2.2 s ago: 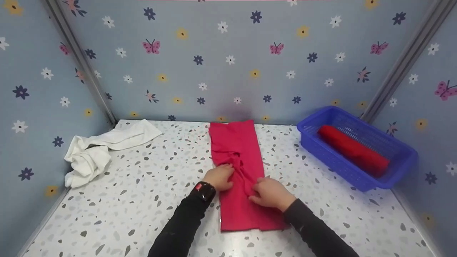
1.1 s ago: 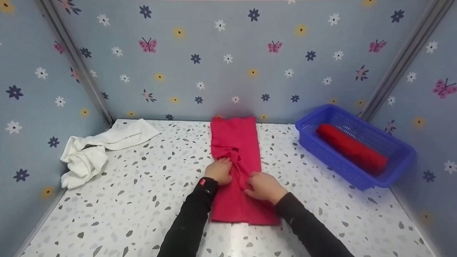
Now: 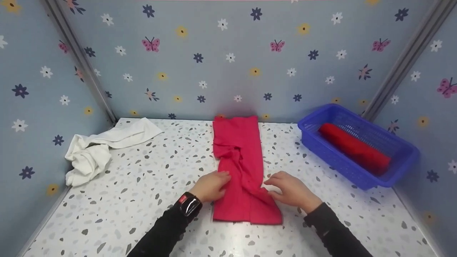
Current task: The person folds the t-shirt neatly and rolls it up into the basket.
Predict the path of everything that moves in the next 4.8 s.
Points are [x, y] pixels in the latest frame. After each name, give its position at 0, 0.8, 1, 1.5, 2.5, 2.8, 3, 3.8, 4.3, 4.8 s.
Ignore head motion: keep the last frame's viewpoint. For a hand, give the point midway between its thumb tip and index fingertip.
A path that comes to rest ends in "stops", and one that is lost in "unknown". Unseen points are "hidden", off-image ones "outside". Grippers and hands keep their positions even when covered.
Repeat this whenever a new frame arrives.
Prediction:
left hand: [222, 179] [215, 200] [214, 203] [219, 207] [212, 203] [209, 201] [209, 201] [202, 200] [203, 191] [204, 185]
right hand: [262, 185] [273, 206] [273, 209] [270, 211] [270, 208] [269, 205] [268, 204] [266, 202] [264, 193] [264, 187]

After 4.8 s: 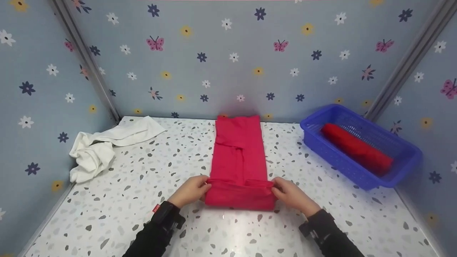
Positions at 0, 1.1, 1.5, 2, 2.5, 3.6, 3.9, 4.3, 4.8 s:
left hand: [206, 183] [203, 179] [203, 178] [208, 186] [212, 196] [211, 201] stops
right hand: [266, 186] [267, 183] [267, 182] [260, 188] [254, 197] [252, 201] stops

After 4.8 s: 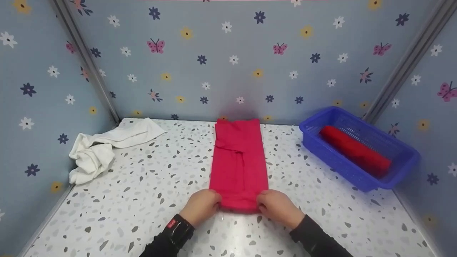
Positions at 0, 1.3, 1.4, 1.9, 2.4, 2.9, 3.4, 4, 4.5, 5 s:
left hand: [213, 202] [215, 194] [214, 193] [215, 191] [215, 190] [214, 191] [214, 191] [212, 190] [211, 197] [211, 196]
right hand: [254, 202] [256, 195] [256, 194] [255, 191] [257, 186] [244, 196] [244, 199] [245, 197] stops

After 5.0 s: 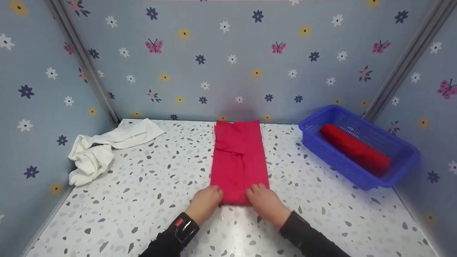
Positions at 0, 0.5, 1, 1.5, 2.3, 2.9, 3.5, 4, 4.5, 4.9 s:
right hand: [247, 194] [247, 192] [250, 197] [254, 202] [254, 197] [253, 195] [254, 195] [245, 191] [244, 196] [247, 194]

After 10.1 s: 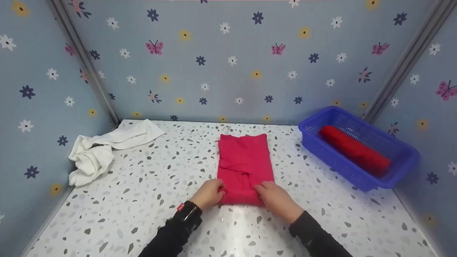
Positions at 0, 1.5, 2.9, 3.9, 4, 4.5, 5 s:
left hand: [219, 189] [219, 186] [220, 192] [221, 199] [222, 197] [224, 191] [224, 189]
right hand: [252, 188] [248, 193] [250, 194] [254, 199] [255, 198] [255, 193] [254, 192]

